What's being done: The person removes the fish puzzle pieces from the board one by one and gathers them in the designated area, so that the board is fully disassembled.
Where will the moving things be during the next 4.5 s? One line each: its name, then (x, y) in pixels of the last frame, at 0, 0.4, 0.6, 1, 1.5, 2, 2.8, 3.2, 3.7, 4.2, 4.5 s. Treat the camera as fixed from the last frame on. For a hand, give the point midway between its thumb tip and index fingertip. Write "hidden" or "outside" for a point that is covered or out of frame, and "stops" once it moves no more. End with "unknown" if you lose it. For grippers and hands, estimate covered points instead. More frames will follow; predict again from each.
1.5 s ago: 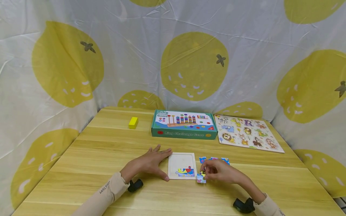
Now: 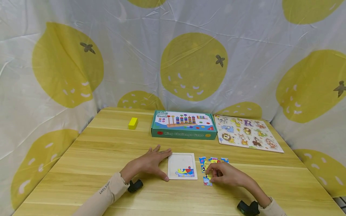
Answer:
right hand: (205, 179) (205, 178) (204, 175) (198, 171) (190, 168) (183, 170) (181, 174) stops

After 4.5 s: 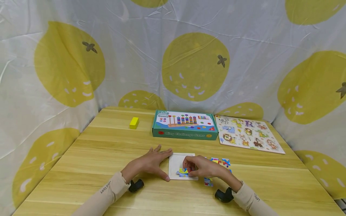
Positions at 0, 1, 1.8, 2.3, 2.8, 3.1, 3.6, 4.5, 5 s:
yellow and blue puzzle piece: (183, 172) (184, 171) (193, 171) (200, 173) (205, 173) (208, 175) (213, 177) (220, 181) (221, 182)
right hand: (183, 174) (182, 170) (193, 170) (200, 171) (205, 172) (207, 173) (212, 175) (220, 179) (221, 180)

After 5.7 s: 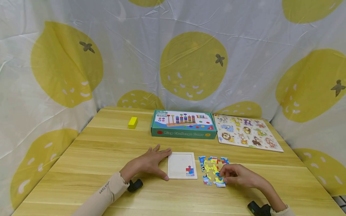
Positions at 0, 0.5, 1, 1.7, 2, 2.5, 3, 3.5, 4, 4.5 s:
right hand: (219, 180) (219, 180) (218, 178) (204, 169) (199, 168) (192, 166) (188, 167) stops

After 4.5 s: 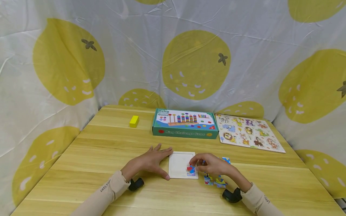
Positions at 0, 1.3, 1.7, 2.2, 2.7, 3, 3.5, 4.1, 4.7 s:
red and blue puzzle piece: (191, 170) (191, 170) (191, 171) (195, 171) (201, 172) (205, 173) (211, 174) (219, 175) (226, 178)
right hand: (189, 168) (188, 169) (188, 168) (192, 168) (198, 169) (202, 169) (208, 169) (216, 171) (223, 175)

